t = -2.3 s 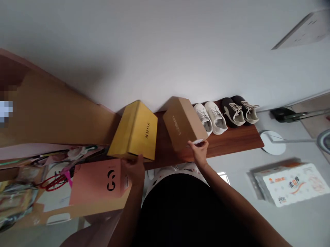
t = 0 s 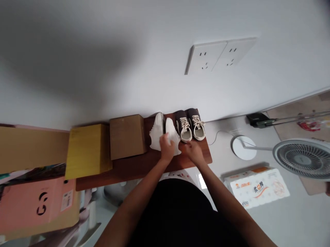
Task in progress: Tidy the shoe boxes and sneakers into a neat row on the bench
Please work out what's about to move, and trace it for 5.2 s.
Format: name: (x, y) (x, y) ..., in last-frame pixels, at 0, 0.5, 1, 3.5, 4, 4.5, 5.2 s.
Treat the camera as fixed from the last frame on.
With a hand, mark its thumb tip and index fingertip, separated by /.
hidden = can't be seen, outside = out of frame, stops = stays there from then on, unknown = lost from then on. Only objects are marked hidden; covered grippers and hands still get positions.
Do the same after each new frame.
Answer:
yellow shoe box: (89, 151) (89, 151) (89, 151) (89, 152) (79, 155) (69, 159) (83, 155)
black sneaker with cream laces: (184, 126) (190, 124) hidden (185, 129) stops
black sneaker with cream laces: (196, 124) (204, 123) hidden (195, 128) stops
left hand: (170, 140)/(168, 133) (189, 134)/(191, 134) unknown
right hand: (186, 146)/(185, 142) (210, 131)/(208, 137) unknown

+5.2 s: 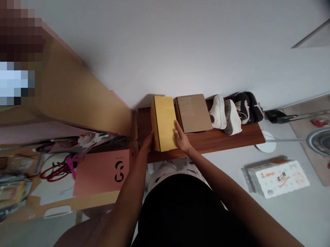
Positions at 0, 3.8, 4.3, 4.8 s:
yellow shoe box: (163, 123) (154, 122) stops
left hand: (153, 131)/(157, 134) (187, 122)/(184, 121) (193, 123)/(183, 117) (183, 120)/(178, 120)
right hand: (175, 131)/(176, 121) (204, 116)/(203, 114) (199, 121)/(195, 116) (207, 120)/(207, 113)

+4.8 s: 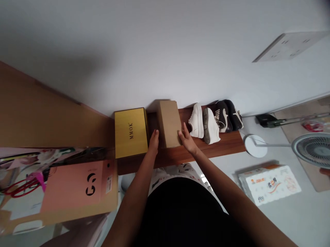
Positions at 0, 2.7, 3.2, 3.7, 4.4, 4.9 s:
white sneaker: (211, 126) (211, 126) (211, 126) (210, 124) (207, 119) (205, 120)
left hand: (159, 131)/(157, 129) (159, 132)/(155, 130) (198, 134)/(190, 124) (200, 136)/(196, 131) (198, 131)/(197, 131) (198, 131)/(198, 132)
right hand: (178, 132)/(183, 123) (181, 127)/(179, 127) (212, 135)/(215, 132) (210, 142)/(212, 139) (207, 135)/(206, 133) (205, 133)/(203, 133)

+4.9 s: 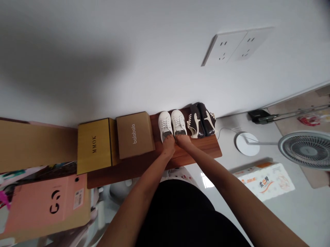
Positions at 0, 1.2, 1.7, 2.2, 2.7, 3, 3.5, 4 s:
yellow shoe box: (97, 145) (97, 145) (97, 145) (97, 145) (97, 145) (97, 145) (97, 145) (79, 154)
left hand: (169, 140)/(171, 139) (200, 136)/(198, 134) (199, 135)/(200, 135) (199, 136)/(199, 136) (200, 138)/(200, 133) (198, 140)/(197, 132) (116, 168)/(118, 168) (80, 175)/(76, 174)
right hand: (177, 140)/(177, 140) (208, 136)/(211, 132) (205, 134)/(205, 131) (204, 134)/(204, 132) (204, 134)/(204, 133) (204, 133)/(205, 129) (156, 157)/(158, 158) (138, 157)/(149, 153)

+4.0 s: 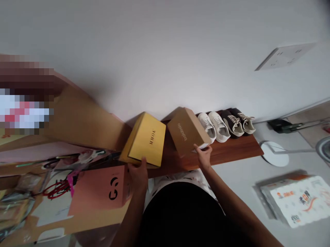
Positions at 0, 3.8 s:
yellow shoe box: (144, 140) (166, 136)
left hand: (145, 158)/(141, 158) (239, 131)/(233, 129)
right hand: (193, 146)/(200, 144) (250, 124)/(248, 130)

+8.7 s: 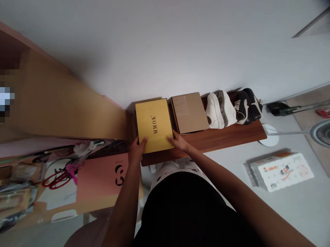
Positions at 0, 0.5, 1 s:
right hand: (166, 137)/(166, 131) (167, 136)/(167, 131) (184, 142)/(183, 138)

